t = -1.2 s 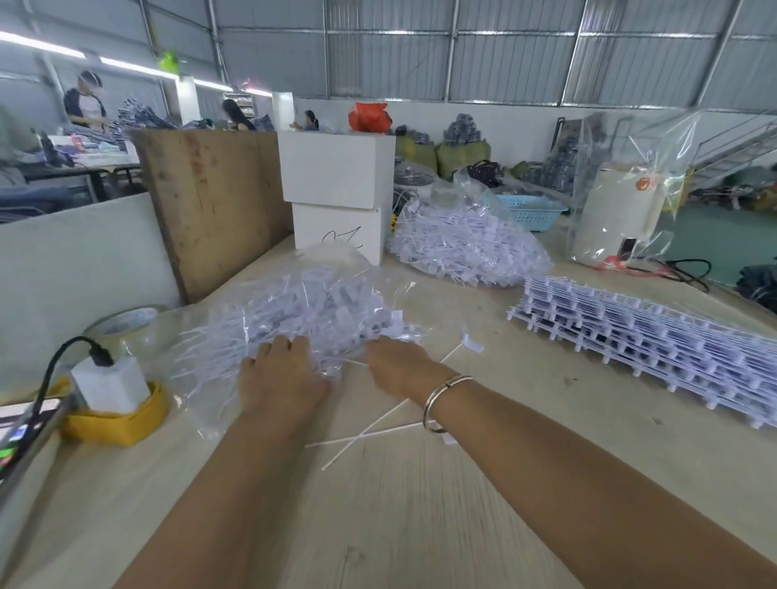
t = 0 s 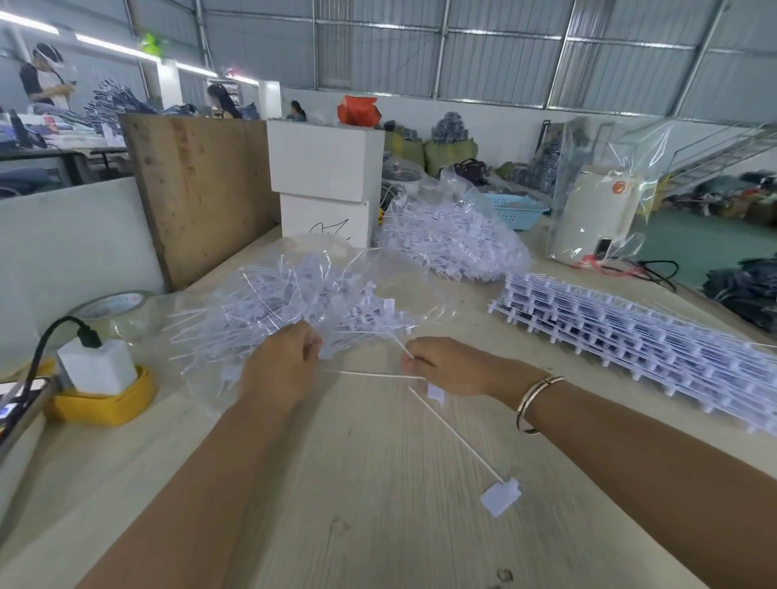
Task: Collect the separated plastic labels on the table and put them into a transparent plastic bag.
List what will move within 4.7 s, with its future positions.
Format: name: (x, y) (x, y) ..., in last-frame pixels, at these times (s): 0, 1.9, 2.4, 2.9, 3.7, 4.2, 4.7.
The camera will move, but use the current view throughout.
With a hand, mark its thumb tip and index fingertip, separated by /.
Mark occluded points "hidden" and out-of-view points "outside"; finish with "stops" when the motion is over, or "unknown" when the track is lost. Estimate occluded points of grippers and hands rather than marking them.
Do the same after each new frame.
transparent plastic bag of white labels: (289, 318) (284, 306) (298, 321) (291, 315) (303, 317) (322, 325) (339, 306)
left hand: (310, 340)/(317, 344) (317, 302)/(332, 273) (314, 354)/(344, 360) (323, 378)/(330, 379) (343, 339)/(358, 318) (388, 311)/(418, 294) (361, 329)/(374, 323)
right hand: (409, 362)/(412, 372) (311, 319)/(310, 309) (375, 357)/(357, 346) (370, 339)/(368, 332) (433, 357)/(437, 372) (378, 381)/(352, 357) (380, 345)/(350, 339)

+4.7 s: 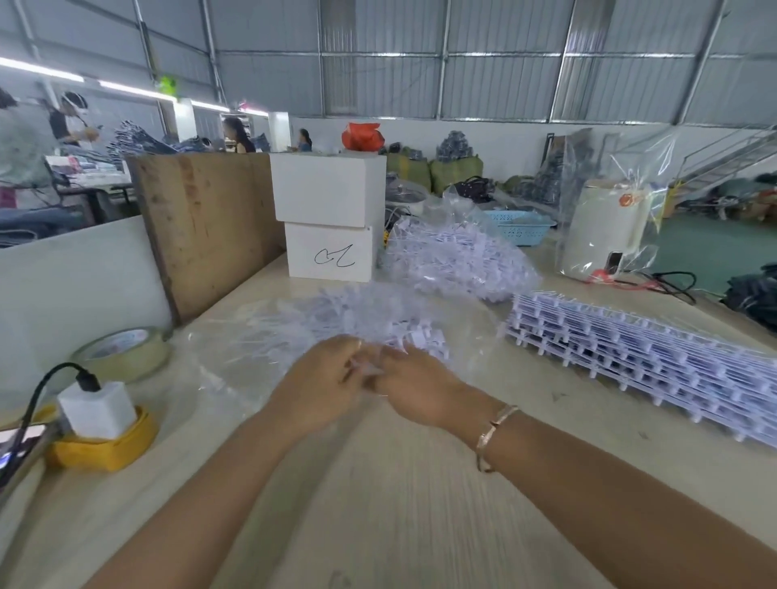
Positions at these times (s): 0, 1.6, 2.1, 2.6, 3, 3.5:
transparent plastic bag of white labels: (340, 336) (369, 333) (405, 311) (369, 306) (363, 352) (342, 337)
left hand: (362, 361)/(376, 353) (301, 287)/(279, 303) unknown
right hand: (383, 376)/(353, 369) (479, 352)/(495, 323) (483, 202)/(469, 208) (457, 300)/(452, 299) (446, 395)/(441, 339) (385, 408)/(383, 352)

